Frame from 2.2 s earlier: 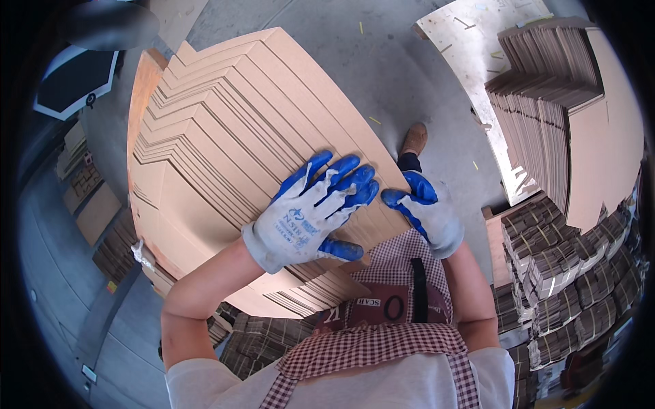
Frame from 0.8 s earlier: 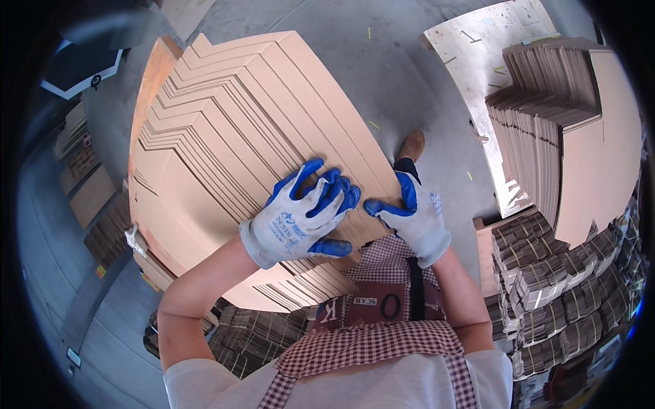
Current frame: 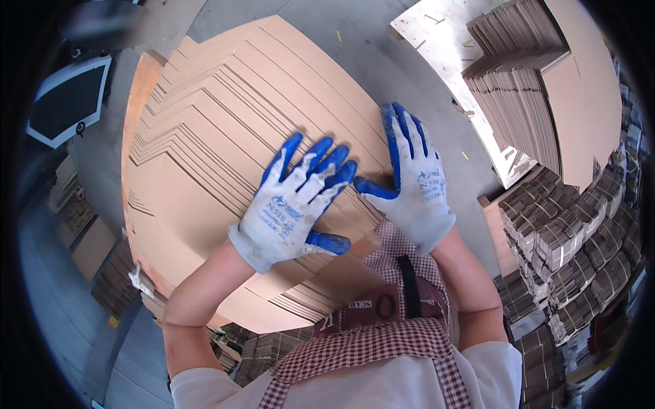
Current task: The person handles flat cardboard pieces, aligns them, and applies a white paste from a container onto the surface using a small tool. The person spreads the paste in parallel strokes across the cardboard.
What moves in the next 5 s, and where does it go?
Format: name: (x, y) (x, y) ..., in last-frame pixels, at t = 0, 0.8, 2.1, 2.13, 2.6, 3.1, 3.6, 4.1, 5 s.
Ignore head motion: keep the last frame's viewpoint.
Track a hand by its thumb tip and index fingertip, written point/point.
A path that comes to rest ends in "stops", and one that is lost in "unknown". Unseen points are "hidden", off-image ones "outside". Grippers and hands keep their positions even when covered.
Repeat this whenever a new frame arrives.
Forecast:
fanned stack of flat cardboard sheets: (256, 166) (256, 167) (259, 167) (258, 167) (264, 163) (254, 163) (254, 164) (251, 169) (251, 179)
left hand: (354, 249)/(353, 164) (331, 260)/(334, 184) (323, 189)/(338, 178) (322, 190)/(336, 180) (325, 202)/(338, 188) (315, 213)/(326, 197) (307, 203)/(323, 196) (320, 199)/(338, 179) (339, 259)/(348, 199)
right hand: (363, 184)/(388, 111) (359, 184)/(388, 112) (357, 183)/(383, 114) (357, 183)/(382, 114) (357, 192)/(380, 118) stops

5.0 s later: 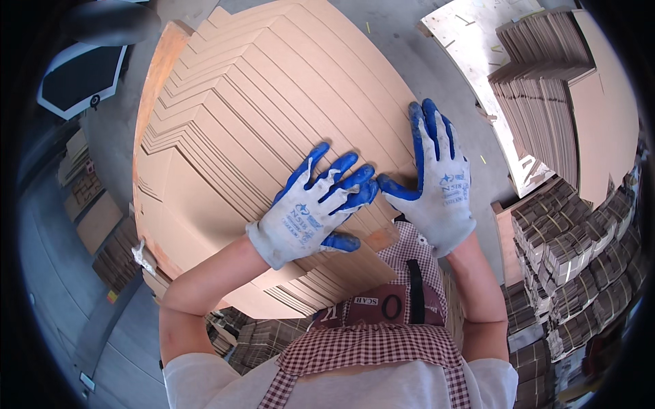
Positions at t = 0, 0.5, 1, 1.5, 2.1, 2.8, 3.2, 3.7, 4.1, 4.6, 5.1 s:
fanned stack of flat cardboard sheets: (274, 155) (271, 156) (275, 162) (269, 160) (268, 162) (277, 168) (277, 170) (267, 174) (272, 179) (280, 182) (276, 183)
left hand: (359, 248)/(375, 185) (355, 252)/(375, 187) (334, 258)/(338, 205) (347, 262)/(362, 187) (338, 263)/(360, 195) (321, 256)/(320, 208) (317, 256)/(321, 205) (332, 267)/(345, 193) (324, 265)/(338, 199) (311, 223)/(328, 199) (324, 232)/(344, 212)
right hand: (386, 180)/(417, 107) (388, 178)/(418, 107) (369, 192)/(393, 126) (371, 190)/(393, 125) (373, 190)/(395, 127) (349, 205)/(363, 142) (348, 201)/(359, 141) (359, 198)/(365, 141) (351, 202)/(365, 140) stops

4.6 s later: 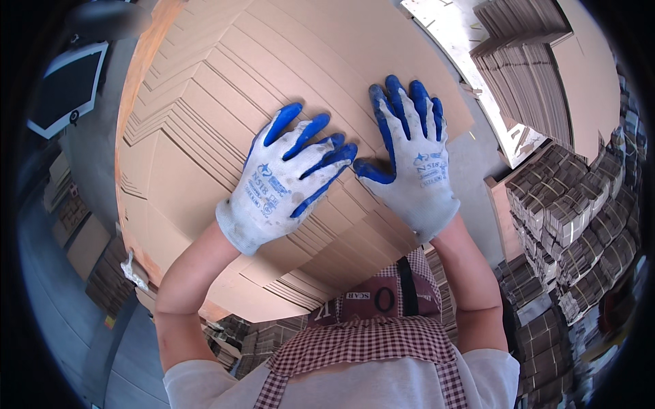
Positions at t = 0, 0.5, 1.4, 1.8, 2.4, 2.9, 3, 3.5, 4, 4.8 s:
fanned stack of flat cardboard sheets: (287, 141) (282, 144) (267, 146) (266, 151) (274, 157) (262, 157) (264, 159) (282, 166) (282, 164) (268, 162)
left hand: (326, 185)/(345, 153) (339, 197)/(361, 169) (323, 207)/(332, 163) (313, 204)/(321, 150) (296, 189)/(317, 158) (304, 196)/(324, 175) (300, 194)/(320, 171) (292, 192)/(309, 168) (300, 228)/(303, 184) (319, 250)/(325, 179)

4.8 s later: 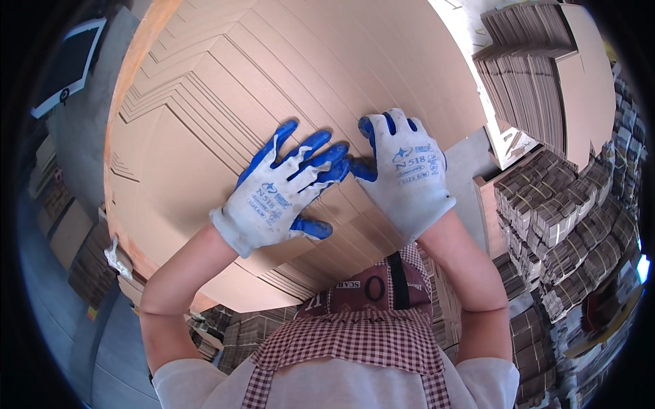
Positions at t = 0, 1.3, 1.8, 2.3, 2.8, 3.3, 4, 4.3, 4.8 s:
left hand: (333, 235)/(343, 162) (318, 167)/(344, 147) (324, 165)/(330, 157) (311, 176)/(320, 168) (314, 174)/(320, 177) (312, 175)/(325, 172) (342, 232)/(354, 164) (340, 234)/(354, 165) (329, 229)/(335, 176)
right hand: (359, 158)/(368, 129) (357, 155)/(364, 124) (355, 158)/(367, 125) (356, 165)/(367, 126) (355, 164)/(366, 124) (355, 166)/(365, 126) (361, 161)/(366, 126) (362, 161)/(366, 123) (354, 175)/(359, 138)

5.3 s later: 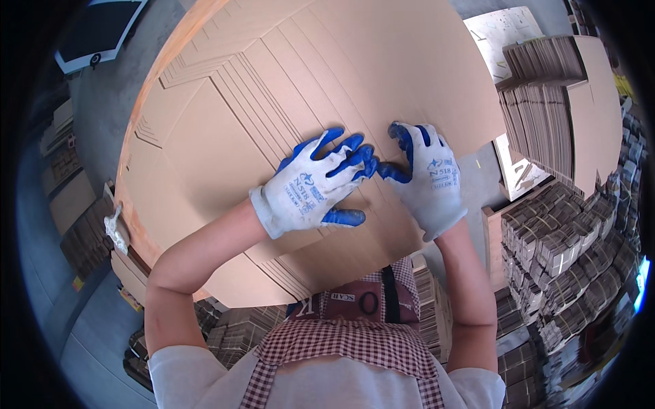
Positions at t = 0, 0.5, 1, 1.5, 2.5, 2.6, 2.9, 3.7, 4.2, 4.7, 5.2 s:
fanned stack of flat cardboard sheets: (305, 141) (311, 152) (308, 150) (298, 141) (303, 150) (304, 150) (300, 149) (284, 154) (283, 154) (269, 148) (272, 145)
left hand: (360, 219)/(372, 163) (302, 156)/(315, 116) (304, 155)/(318, 116) (308, 155)/(323, 116) (308, 161)/(326, 118) (307, 161)/(325, 118) (318, 224)/(333, 162) (308, 242)/(327, 174) (304, 249)/(321, 179) (315, 250)/(333, 189) (312, 259)/(334, 198)
right hand: (386, 164)/(396, 127) (350, 230)/(364, 203) (343, 235)/(356, 214) (349, 234)/(354, 216) (344, 185)/(359, 170) (343, 184)/(358, 170) (346, 179)/(359, 167) (349, 180)/(368, 159) (350, 177)/(371, 156) (324, 160)/(343, 143) (320, 148)/(341, 132)

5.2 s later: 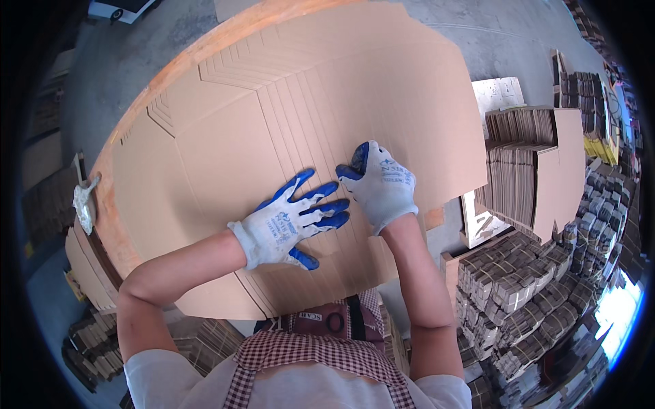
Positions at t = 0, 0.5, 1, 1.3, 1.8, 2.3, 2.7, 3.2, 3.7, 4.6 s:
fanned stack of flat cardboard sheets: (302, 158) (301, 160) (296, 161) (296, 162) (300, 158) (299, 158) (296, 161) (285, 167) (287, 167) (270, 178)
right hand: (345, 171)/(363, 163) (344, 170)/(363, 158) (343, 170)/(362, 159) (344, 170)/(364, 161) (344, 170)/(366, 159) (347, 170)/(365, 158) (348, 169)/(364, 160) (343, 179)/(364, 160) (341, 178)/(364, 159) (282, 192)/(300, 170)

